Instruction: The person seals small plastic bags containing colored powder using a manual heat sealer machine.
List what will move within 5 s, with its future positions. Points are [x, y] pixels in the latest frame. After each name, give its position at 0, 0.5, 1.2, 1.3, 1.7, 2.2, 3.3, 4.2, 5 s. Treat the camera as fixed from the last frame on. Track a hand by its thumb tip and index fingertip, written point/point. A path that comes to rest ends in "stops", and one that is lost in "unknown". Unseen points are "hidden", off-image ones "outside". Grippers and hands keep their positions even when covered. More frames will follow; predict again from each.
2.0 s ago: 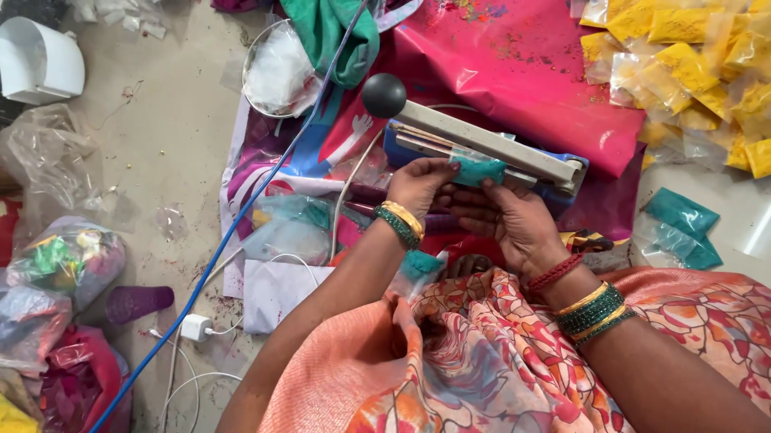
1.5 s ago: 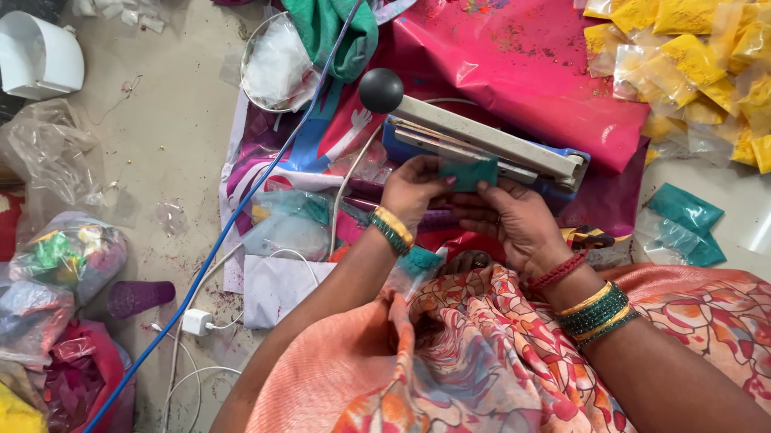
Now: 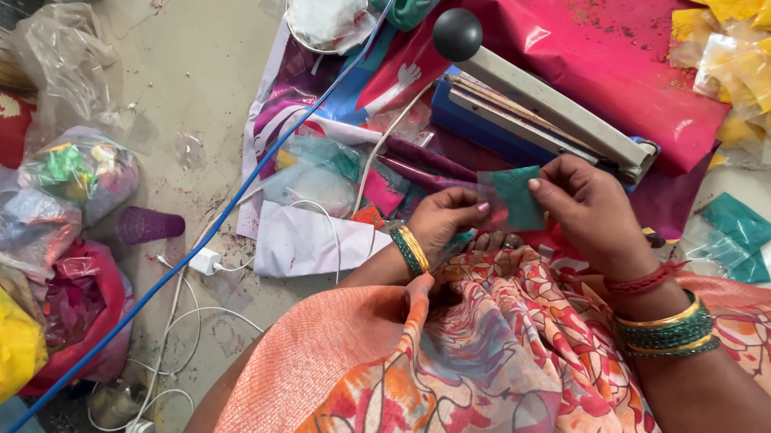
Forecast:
small packet of teal powder: [511, 200] [514, 202] [516, 203] [514, 202] [482, 204] [478, 215] [500, 195] [471, 149] [515, 198]
left hand: [484, 208]/[488, 201] [486, 214]/[484, 212] [482, 211]/[481, 208] [480, 208]/[481, 204] [486, 174]/[485, 176] [491, 190]/[484, 185] [506, 188]/[501, 182] [467, 141]/[462, 139] [511, 191]/[512, 186]
right hand: [536, 185]/[535, 189] [544, 184]/[544, 188] [549, 184]/[549, 188] [550, 185]/[549, 188] [499, 225]/[486, 210] [487, 226]/[475, 215] [534, 192]/[529, 184] [535, 231]/[521, 211] [546, 191]/[545, 190]

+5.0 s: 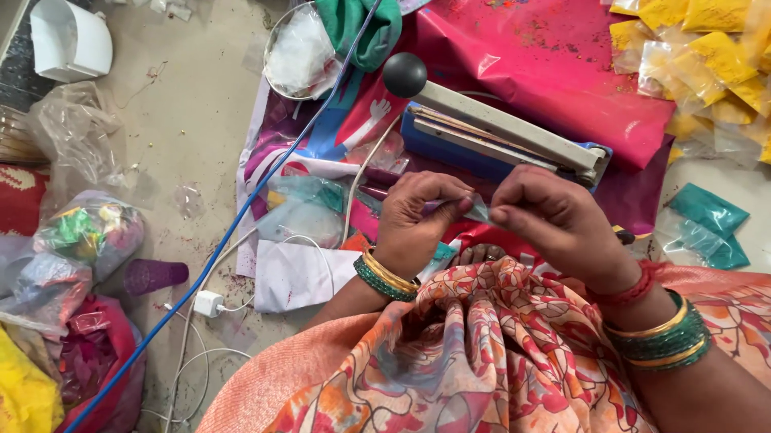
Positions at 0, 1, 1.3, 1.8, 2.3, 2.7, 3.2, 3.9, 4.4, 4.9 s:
small packet of teal powder: [475, 209] [478, 204] [463, 194] [483, 176] [490, 170] [492, 171] [493, 170] [491, 173] [492, 159] [490, 166]
left hand: [468, 204]/[467, 200] [459, 186]/[457, 189] [448, 175]/[445, 180] [427, 30]/[405, 10] [457, 55]/[423, 49] [456, 61]/[422, 59] [450, 67]/[425, 68] [456, 69]/[429, 66] [439, 31]/[420, 19] [455, 155]/[446, 158]
right hand: [500, 200]/[499, 199] [520, 180]/[504, 181] [492, 215]/[483, 210] [504, 200]/[500, 200] [509, 184]/[508, 179] [511, 185]/[508, 181] [514, 183]/[509, 184] [518, 210]/[516, 200] [509, 175]/[497, 176] [508, 173]/[491, 173]

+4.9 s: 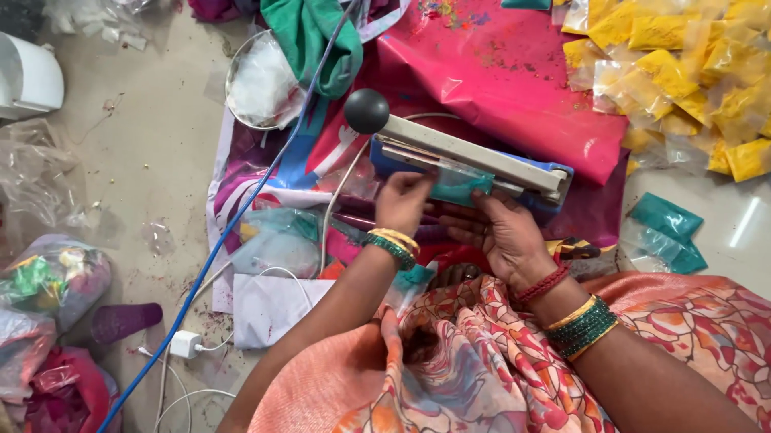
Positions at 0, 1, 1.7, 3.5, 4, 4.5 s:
small packet of teal powder: [461, 183] [467, 183] [438, 230] [579, 164] [629, 210] [684, 261]
left hand: [427, 172]/[419, 175] [448, 164]/[448, 160] [423, 230]/[424, 222] [427, 212]/[422, 193] [514, 261]/[501, 229] [523, 380]/[543, 374]
right hand: [479, 191]/[463, 190] [485, 187]/[469, 182] [463, 219]/[458, 217] [610, 170]/[614, 148] unknown

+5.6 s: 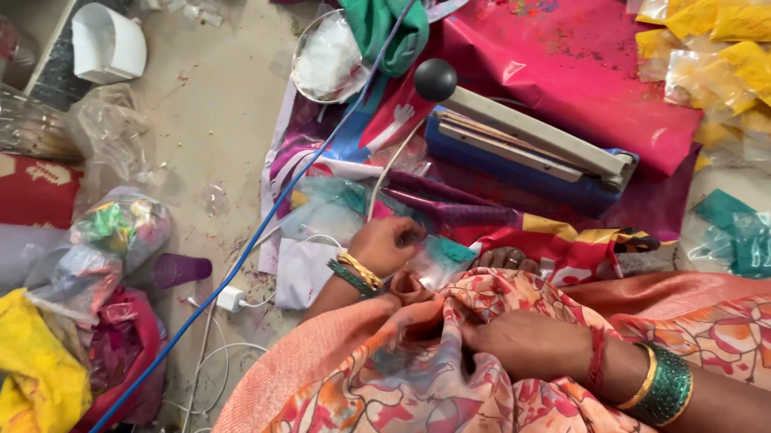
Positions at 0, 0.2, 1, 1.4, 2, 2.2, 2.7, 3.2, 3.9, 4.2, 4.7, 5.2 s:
small packet of teal powder: [442, 259] [442, 259] [432, 254] [427, 213] [456, 207] [464, 206] [474, 207] [477, 200] [474, 177] [485, 159] [508, 149] [525, 139]
left hand: [417, 248]/[418, 233] [443, 273]/[427, 232] [431, 274]/[439, 235] [441, 224]/[440, 182] [459, 208]/[458, 206] [464, 208]/[463, 205] [463, 202]/[460, 206] [456, 199]/[454, 204] [434, 158]/[413, 142] [464, 61]/[441, 36] [490, 47]/[454, 48] [488, 59]/[453, 70]
right hand: [479, 356]/[469, 348] [492, 356]/[486, 348] [464, 260]/[459, 247] [476, 205]/[469, 207] [476, 209]/[475, 204] [494, 207]/[492, 202] [505, 200]/[506, 200] [511, 188]/[501, 192] [489, 206]/[485, 201] [495, 192]/[493, 188] [513, 175]/[514, 168] [526, 167]/[523, 165]

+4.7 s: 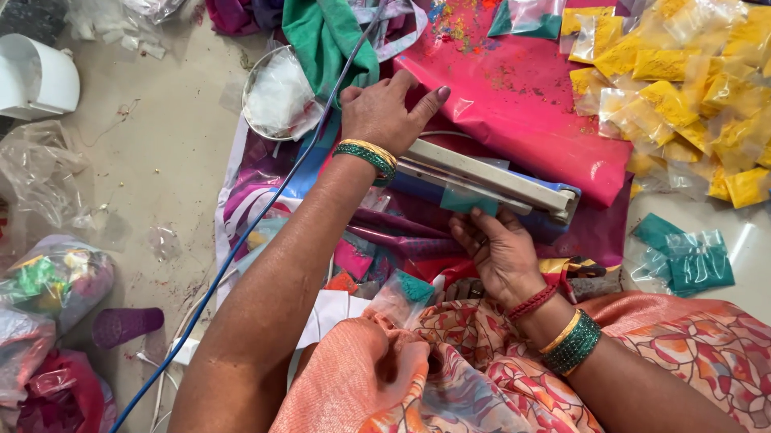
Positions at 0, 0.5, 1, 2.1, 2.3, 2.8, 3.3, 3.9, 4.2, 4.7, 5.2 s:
small packet of teal powder: [471, 194] [485, 183] [489, 184] [484, 181] [484, 181] [490, 189] [477, 206] [453, 237] [432, 227] [447, 254] [457, 254]
left hand: [447, 93]/[412, 90] [446, 101]/[412, 109] [440, 106]/[413, 112] [412, 85]/[380, 53] [383, 157]/[365, 149] [461, 184]/[456, 191] [454, 205]/[449, 202] [439, 236]/[440, 237] [418, 231]/[420, 234] [427, 242]/[429, 239] [432, 250]/[439, 249]
right hand: [476, 211]/[476, 203] [488, 203]/[485, 201] [492, 203]/[486, 205] [480, 232]/[472, 223] [482, 224]/[476, 218] [494, 208]/[481, 209] [493, 209]/[484, 206] [462, 233]/[457, 237] [473, 227]/[465, 232] [466, 246]/[458, 245] [472, 231]/[469, 235]

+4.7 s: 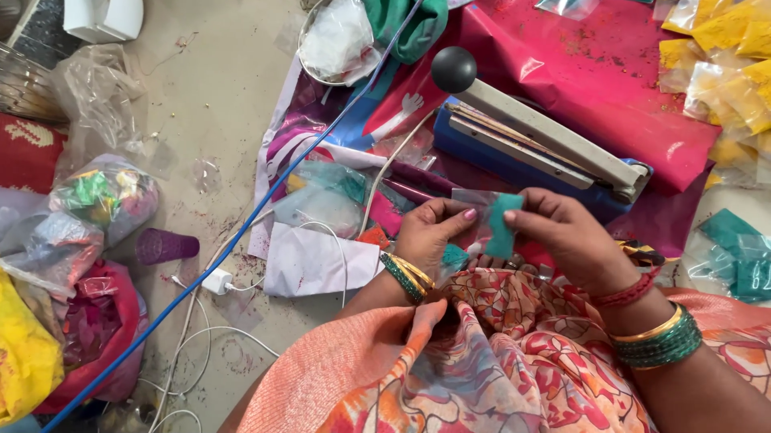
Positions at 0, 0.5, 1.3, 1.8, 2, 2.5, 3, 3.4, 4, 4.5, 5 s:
small packet of teal powder: [489, 223] [500, 223] [488, 216] [680, 168] hidden hidden hidden hidden hidden hidden hidden
small packet of teal powder: [453, 256] [453, 256] [453, 256] [453, 256] [453, 256] [442, 245] [442, 242] [447, 237] [439, 249] [444, 236] [464, 210]
left hand: [468, 210]/[470, 209] [472, 219]/[479, 220] [460, 210]/[465, 213] [435, 210]/[438, 204] [413, 230]/[407, 220] [427, 236]/[422, 223] [432, 223]/[423, 226] [435, 206]/[436, 215] [419, 230]/[418, 237] [425, 197]/[430, 217] [450, 207]/[465, 205]
right hand: [509, 217]/[500, 216] [519, 202]/[514, 207] [516, 209]/[519, 178] [674, 154]/[669, 128] unknown

